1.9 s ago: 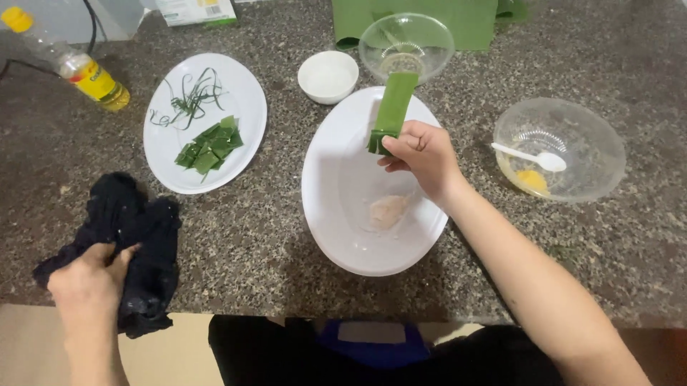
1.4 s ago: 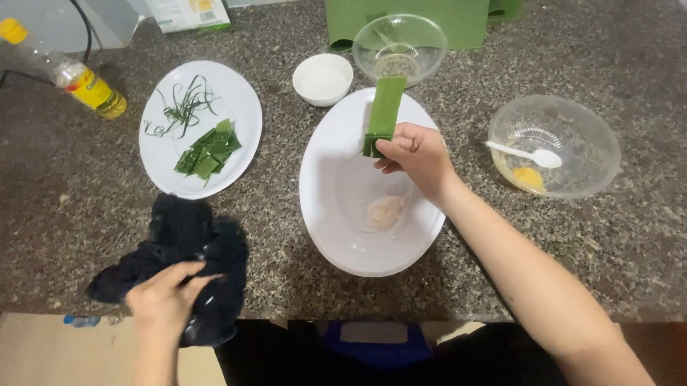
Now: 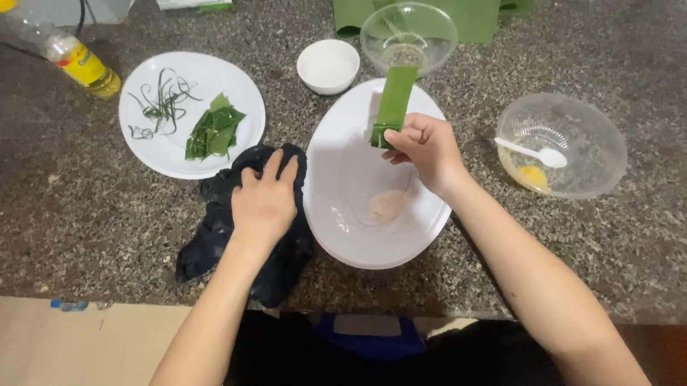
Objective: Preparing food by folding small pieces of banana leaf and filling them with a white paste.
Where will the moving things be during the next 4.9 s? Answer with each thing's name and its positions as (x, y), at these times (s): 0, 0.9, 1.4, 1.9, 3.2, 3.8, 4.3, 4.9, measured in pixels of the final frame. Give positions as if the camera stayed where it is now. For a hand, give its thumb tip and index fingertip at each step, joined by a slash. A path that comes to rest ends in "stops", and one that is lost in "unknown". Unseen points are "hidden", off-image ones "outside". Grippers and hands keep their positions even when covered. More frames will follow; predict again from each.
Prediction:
black cloth: (249, 227) (49, 271) (56, 270) stops
white oval plate of leaf parcels and ties: (192, 115) (192, 115) (190, 117) (228, 141) (246, 152) stops
pile of small leaf parcels: (215, 130) (215, 130) (214, 131) (236, 166) (259, 182) (253, 187) (254, 185) (259, 178)
left hand: (278, 193)/(292, 162) (53, 258)/(62, 237) (174, 172)/(160, 167) (180, 189)/(168, 162) (250, 158)/(278, 137) (266, 177)/(273, 173) (265, 171)/(270, 165) (255, 204)/(267, 188)
right hand: (387, 135)/(388, 128) (385, 134)/(388, 143) (384, 134)/(395, 149) (383, 136)/(384, 146) (381, 138)/(383, 133) stops

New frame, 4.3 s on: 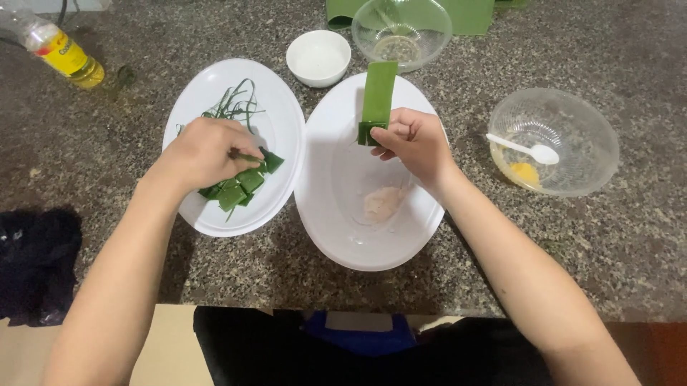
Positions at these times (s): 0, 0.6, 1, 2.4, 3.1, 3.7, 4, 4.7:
left hand: (253, 166)/(258, 160) (242, 200)/(255, 183) (243, 196)/(257, 173) (231, 212)/(232, 210) (223, 205)/(212, 174) (207, 193)/(217, 191) (200, 192)/(206, 175) (223, 185)/(225, 183)
right hand: (372, 132)/(374, 126) (373, 134)/(374, 129) (373, 134)/(374, 129) (372, 137)/(374, 131) (372, 135)/(372, 140) (374, 136)/(374, 130) stops

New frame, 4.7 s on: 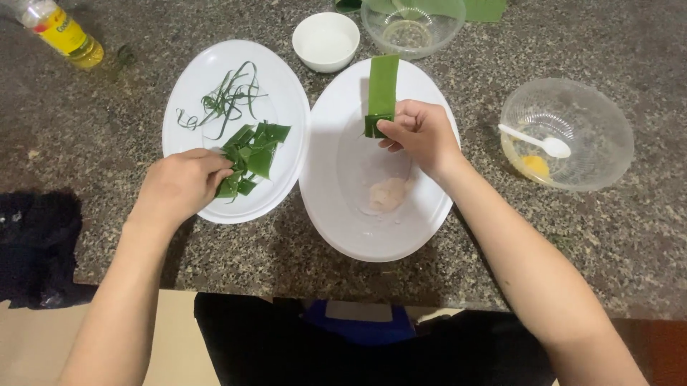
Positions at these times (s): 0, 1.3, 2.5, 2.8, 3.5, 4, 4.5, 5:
folded banana leaf wrapper: (381, 99) (381, 100) (377, 99) (376, 100) (400, 81) (393, 87) (367, 96) (371, 113)
left hand: (226, 171)/(228, 169) (225, 211)/(256, 121) (244, 148)/(232, 139) (230, 166)/(240, 154) (280, 130)/(300, 122) (366, 132)/(372, 109) (361, 130)/(357, 123) (359, 129)/(352, 126)
right hand: (382, 124)/(382, 118) (381, 127)/(382, 122) (378, 127)/(381, 121) (378, 128)/(381, 122) (393, 109)/(395, 106) (386, 116)/(384, 117) (385, 124)/(369, 120) (370, 133)/(366, 124)

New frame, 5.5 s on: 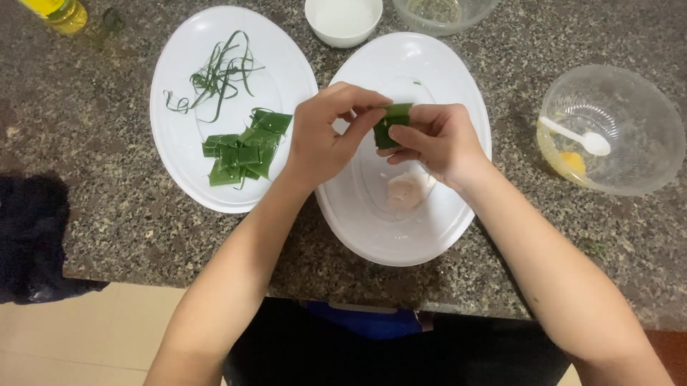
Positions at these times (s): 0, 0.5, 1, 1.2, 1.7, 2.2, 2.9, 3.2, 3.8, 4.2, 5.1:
folded banana leaf wrapper: (391, 124) (399, 118) (419, 90) (500, 38) (494, 41) (487, 44) (500, 49) (484, 52) (462, 57) (445, 70) (378, 150)
left hand: (381, 106)/(388, 100) (386, 117)/(391, 113) (374, 103)/(380, 85) (382, 106)/(392, 90) (395, 124)/(394, 131) (431, 147)/(445, 129) (407, 195)/(415, 190) (391, 195)/(412, 180) (417, 192)/(429, 153) (409, 160)/(406, 145) (285, 94)/(287, 95)
right hand: (394, 132)/(387, 125) (406, 117)/(389, 106) (417, 99)/(418, 90) (494, 52)/(494, 37) (486, 53)/(493, 73) (483, 54)/(490, 75) (492, 61)/(483, 66) (481, 62)/(481, 77) (464, 68)/(462, 67) (446, 81)/(447, 77) (387, 146)/(386, 142)

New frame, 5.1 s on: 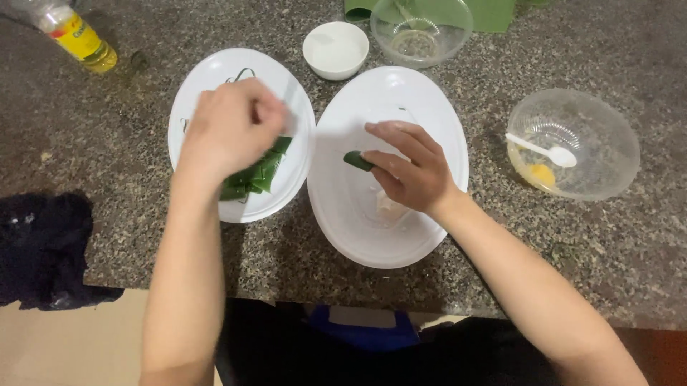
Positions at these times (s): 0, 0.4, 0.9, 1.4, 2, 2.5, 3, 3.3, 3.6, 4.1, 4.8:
folded banana leaf wrapper: (359, 161) (371, 151) (393, 117) (391, 121) (400, 113) (395, 117) (383, 125) (375, 135) (369, 126) (380, 135) (383, 157)
thin green leaf tie: hidden (371, 141) (402, 146) (395, 157) (405, 109) (415, 111) (403, 124) (385, 129) (351, 149) (375, 171) (400, 130)
left hand: (282, 117)/(284, 118) (369, 146)/(367, 152) (378, 135)/(382, 124) (379, 134)/(385, 128) (366, 126)/(385, 115) (375, 128)/(391, 137) (383, 128)/(369, 111) (378, 127)/(359, 115) (369, 119)/(349, 114) (377, 124)/(355, 120) (391, 150)/(378, 141)
right hand: (367, 157)/(365, 154) (374, 148)/(377, 150) (395, 126)/(395, 122) (389, 130)/(386, 117) (399, 120)/(399, 114) (397, 126)/(398, 124) (381, 141)/(382, 143) (395, 131)/(390, 124) (387, 145)/(384, 119) (374, 169)/(370, 168) (396, 144)/(400, 140)

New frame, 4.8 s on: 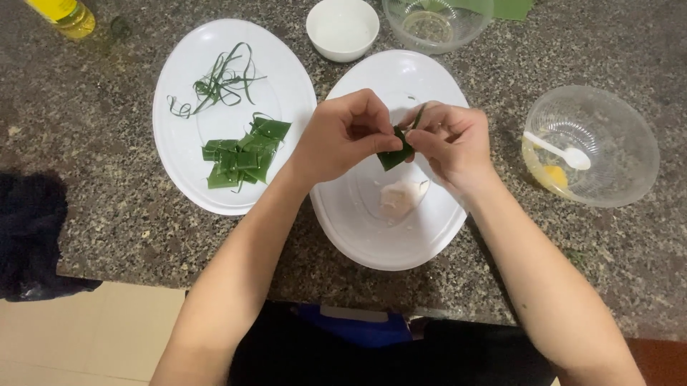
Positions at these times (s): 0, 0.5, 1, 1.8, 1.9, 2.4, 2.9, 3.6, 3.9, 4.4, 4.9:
folded banana leaf wrapper: (394, 151) (388, 140) (389, 139) (392, 142) (392, 142) (391, 140) (395, 136) (389, 140) (394, 144) (400, 124) (399, 109)
thin green leaf tie: (414, 121) (406, 110) (403, 111) (393, 112) (393, 113) (394, 113) (404, 117) (397, 121) (398, 127) (406, 109) (402, 105)
left hand: (404, 144)/(391, 133) (394, 121)/(393, 116) (390, 115)/(399, 111) (395, 121)/(395, 114) (394, 120)/(394, 116) (393, 119)/(377, 118) (390, 116)/(404, 108) (389, 116)/(392, 117) (387, 137)/(398, 124) (392, 114)/(397, 109) (378, 100)/(380, 99)
right hand: (408, 136)/(412, 132) (404, 133)/(407, 132) (392, 126)/(402, 122) (396, 126)/(405, 112) (398, 127)/(405, 111) (398, 130)/(409, 124) (400, 121)/(408, 118) (400, 122)/(408, 118) (403, 123)/(412, 116) (417, 110)/(425, 106) (421, 110)/(427, 113)

